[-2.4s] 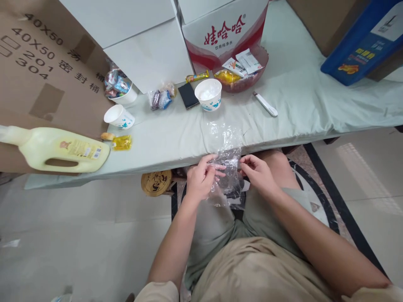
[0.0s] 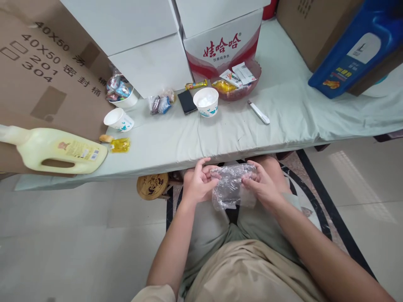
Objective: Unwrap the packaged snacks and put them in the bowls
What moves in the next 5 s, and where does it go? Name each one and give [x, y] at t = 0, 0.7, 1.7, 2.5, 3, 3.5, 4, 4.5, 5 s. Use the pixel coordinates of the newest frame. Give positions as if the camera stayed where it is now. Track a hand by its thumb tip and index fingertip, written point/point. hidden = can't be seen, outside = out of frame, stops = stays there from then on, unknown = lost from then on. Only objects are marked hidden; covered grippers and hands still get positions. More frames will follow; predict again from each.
crumpled clear plastic wrap: [232, 185] [236, 190] [239, 191] [196, 124] [211, 101] hidden hidden hidden hidden
blue snack packet: [164, 104] [164, 104] [164, 104] [164, 104] [164, 104] [164, 104] [162, 104] [169, 110] [183, 132]
clear plastic wrap sheet: [164, 102] [164, 102] [164, 102] [164, 102] [164, 102] [164, 102] [162, 103] [169, 110] [183, 132]
left hand: [219, 179]/[212, 162] [216, 179]/[216, 180] [239, 189]/[242, 189] [193, 130]/[189, 131] [202, 107]/[205, 107] [215, 99]/[214, 98] [167, 90]/[163, 89] [168, 113]/[167, 115] [184, 142]/[180, 134]
right hand: [242, 176]/[247, 162] [253, 179]/[248, 179] [243, 193]/[245, 193] [250, 131]/[248, 132] [245, 132]/[246, 136] [245, 133]/[245, 136] [245, 134]/[246, 138] stops

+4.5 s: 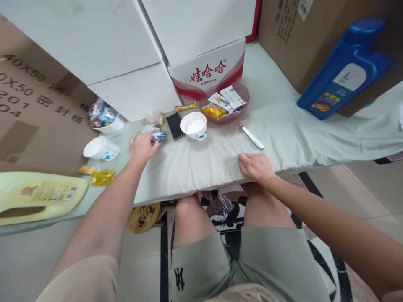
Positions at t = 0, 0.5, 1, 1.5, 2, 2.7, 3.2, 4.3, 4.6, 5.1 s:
blue snack packet: [158, 137] [173, 162] [211, 161] [211, 161] [207, 169] [209, 167] [210, 166] [206, 166] [211, 163] [208, 162]
clear plastic wrap sheet: [157, 136] [173, 161] [211, 160] [211, 160] [207, 168] [208, 166] [209, 166] [206, 165] [210, 161] [194, 164]
white utility knife: [252, 137] [252, 137] [252, 137] [252, 137] [252, 137] [241, 149] [225, 162] [261, 141] stops
left hand: [156, 142]/[156, 142] [175, 174]/[170, 165] [199, 172]/[197, 163] [199, 174]/[197, 166] [204, 180]/[201, 163] [205, 178]/[200, 165] [205, 179]/[201, 165] [208, 177]/[201, 165] [211, 164]/[210, 164] [175, 168]/[173, 161]
right hand: [240, 161]/[242, 163] [242, 163]/[242, 164] [241, 162]/[241, 162] [224, 165]/[227, 156] [220, 176]/[207, 162] [250, 149]/[249, 151] [226, 162]/[229, 161] [218, 174]/[214, 161] [218, 174]/[215, 160] [219, 173]/[215, 156]

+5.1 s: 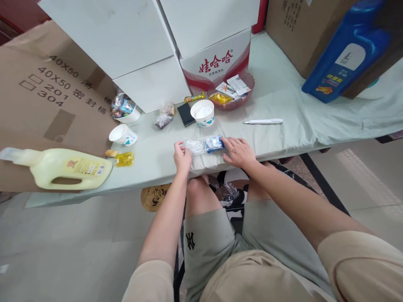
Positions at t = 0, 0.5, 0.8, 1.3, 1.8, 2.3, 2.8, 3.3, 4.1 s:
blue snack packet: [214, 144] [210, 147] [211, 146] [210, 147] [214, 147] [213, 148] [206, 147] [211, 146] [211, 146]
clear plastic wrap sheet: [201, 146] [204, 148] [204, 147] [204, 147] [217, 145] [207, 148] [207, 145] [210, 152] [210, 154]
left hand: [186, 149]/[183, 143] [190, 154]/[192, 149] [190, 154]/[191, 148] [190, 154]/[191, 149] [191, 154]/[192, 148] [190, 154]/[191, 148] [191, 154]/[191, 148] [191, 155]/[188, 145] [199, 161]/[198, 151]
right hand: [224, 153]/[221, 138] [213, 149]/[214, 140] [217, 143]/[217, 143] [214, 147]/[214, 145] [241, 142]/[242, 128] [222, 143]/[220, 141] [220, 138]/[220, 139] [229, 159]/[230, 159] [227, 156]/[228, 153]

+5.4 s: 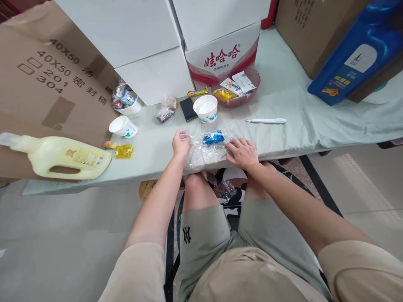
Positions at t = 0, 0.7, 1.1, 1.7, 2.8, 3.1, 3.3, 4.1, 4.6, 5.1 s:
blue snack packet: [213, 138] [213, 138] [213, 138] [213, 138] [217, 140] [217, 140] [217, 141] [218, 145] [221, 146] [237, 147]
clear plastic wrap sheet: [209, 148] [216, 149] [226, 149] [230, 152] [214, 145] [212, 146] [213, 146] [217, 147] [212, 148] [220, 146]
right hand: [227, 153]/[226, 147] [230, 153]/[226, 145] [248, 160]/[243, 153] [259, 151]/[255, 144] [229, 143]/[221, 140] [229, 147]/[219, 140] [228, 149]/[218, 140] [226, 146]/[220, 142] [224, 147]/[223, 138] [237, 147]/[235, 143]

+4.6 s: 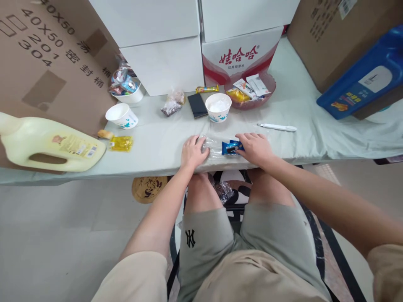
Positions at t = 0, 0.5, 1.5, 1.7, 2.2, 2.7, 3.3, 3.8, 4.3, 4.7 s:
blue snack packet: [232, 147] [249, 150] [260, 89] stops
clear plastic wrap sheet: [222, 148] [230, 147] stops
left hand: [207, 148]/[205, 138] [207, 149]/[206, 139] [210, 153]/[207, 140] [211, 153]/[207, 138] [209, 150]/[207, 139] [209, 149]/[207, 138] [208, 148]/[207, 137] [205, 139]/[200, 141] [219, 123]/[215, 133] [210, 131]/[210, 134]
right hand: [237, 149]/[236, 139] [253, 149]/[250, 146] [262, 151]/[252, 142] [261, 148]/[253, 137] stops

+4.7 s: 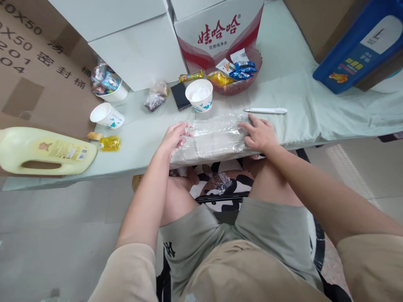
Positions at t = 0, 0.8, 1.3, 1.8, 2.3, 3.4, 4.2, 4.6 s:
clear plastic wrap sheet: [216, 138] [217, 139] [208, 142] [204, 148] [203, 148] [211, 142] [201, 146] [204, 145]
left hand: [189, 125]/[191, 128] [185, 131]/[189, 123] [184, 141]/[194, 121] [189, 140]/[190, 140] [176, 125]/[183, 130] [175, 123]/[180, 128] [168, 123]/[172, 124] [169, 123]/[173, 123]
right hand: [246, 136]/[239, 126] [250, 121]/[247, 116] [222, 128]/[224, 124] [228, 138]/[235, 139] [228, 150]/[234, 143] [246, 137]/[257, 129] [227, 166]/[234, 150] [235, 153]/[243, 138]

